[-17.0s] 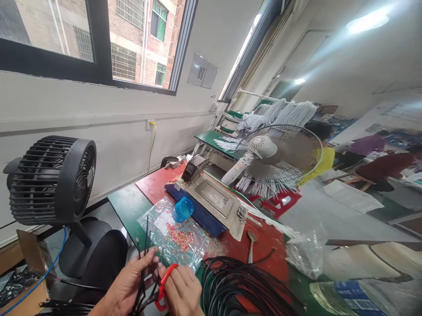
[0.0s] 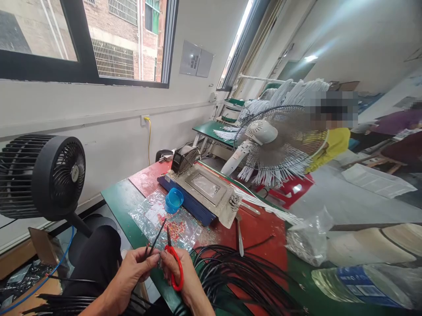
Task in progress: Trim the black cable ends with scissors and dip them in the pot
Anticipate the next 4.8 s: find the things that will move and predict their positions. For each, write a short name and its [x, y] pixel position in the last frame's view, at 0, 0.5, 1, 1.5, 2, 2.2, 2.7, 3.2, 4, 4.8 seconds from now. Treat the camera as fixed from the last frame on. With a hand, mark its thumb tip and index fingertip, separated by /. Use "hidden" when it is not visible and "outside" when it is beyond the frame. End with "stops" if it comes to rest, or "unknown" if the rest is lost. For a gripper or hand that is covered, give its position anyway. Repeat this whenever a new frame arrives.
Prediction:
red-handled scissors: [173, 261] [174, 259] [175, 266] [161, 264] [163, 264] [163, 265] [166, 265] [173, 258] [177, 257] [178, 256]
small bunch of black cables: [150, 253] [147, 252] [152, 258] [137, 246] [136, 246] [136, 247] [137, 248] [142, 251] [147, 255] [148, 253]
left hand: [160, 253]/[160, 258] [159, 250]/[159, 254] [163, 260]/[163, 264] [149, 243]/[150, 242] [148, 244]/[150, 244] [148, 245]/[150, 244] [148, 245]/[150, 245] [156, 252]/[155, 250] [160, 255]/[159, 259] [160, 253]/[159, 255]
right hand: [163, 249]/[163, 269] [166, 245]/[162, 265] [165, 246]/[163, 268] [159, 257]/[163, 255] [161, 255]/[165, 258] [164, 255]/[166, 260] [167, 254]/[169, 268] [162, 250]/[161, 256] [166, 250]/[162, 253] [167, 247]/[163, 250]

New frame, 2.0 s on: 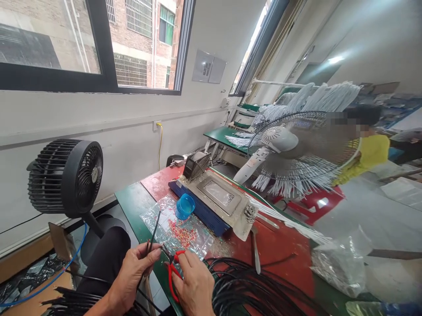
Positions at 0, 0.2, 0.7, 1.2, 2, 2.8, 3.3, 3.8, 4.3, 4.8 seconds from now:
red-handled scissors: [174, 270] [174, 272] [177, 272] [185, 266] [189, 266] [190, 265] [189, 264] [177, 270] [178, 267] [191, 263]
small bunch of black cables: [149, 249] [149, 250] [150, 251] [154, 255] [159, 260] [160, 258] [162, 259] [153, 253] [151, 253] [156, 257]
left hand: [161, 249]/[162, 248] [161, 250]/[162, 249] [161, 250]/[162, 250] [168, 257]/[166, 255] [172, 261]/[170, 266] [172, 259]/[170, 261] [173, 261]/[172, 261] [164, 250]/[164, 254] [163, 250]/[163, 253] [168, 257]/[167, 262]
right hand: [172, 262]/[176, 265] [176, 262]/[177, 267] [178, 261]/[180, 275] [174, 256]/[172, 262] [178, 257]/[173, 259] [179, 254]/[174, 256] [176, 257]/[177, 263] [175, 265]/[175, 274] [181, 258]/[178, 261] [180, 252]/[176, 259]

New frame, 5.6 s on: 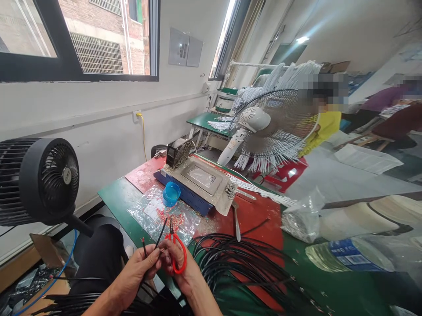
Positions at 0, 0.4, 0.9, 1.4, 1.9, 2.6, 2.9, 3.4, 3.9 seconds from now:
red-handled scissors: [175, 248] [176, 251] [175, 247] [175, 247] [174, 248] [174, 248] [175, 249] [174, 251] [147, 267]
small bunch of black cables: [152, 251] [152, 254] [151, 249] [150, 249] [150, 250] [150, 250] [150, 250] [150, 250] [137, 250]
left hand: [161, 249]/[163, 261] [161, 251]/[163, 263] [161, 249]/[164, 258] [161, 247]/[162, 257] [161, 249]/[164, 258] [160, 248]/[166, 249] [159, 247]/[163, 258] [160, 248]/[163, 253] [147, 245]/[149, 245]
right hand: [167, 240]/[160, 246] [165, 248]/[161, 248] [167, 242]/[161, 243] [166, 241]/[159, 245] [164, 245]/[160, 247] [164, 246]/[159, 246] [162, 248]/[158, 247] [159, 248]/[158, 244] [149, 269]/[143, 259]

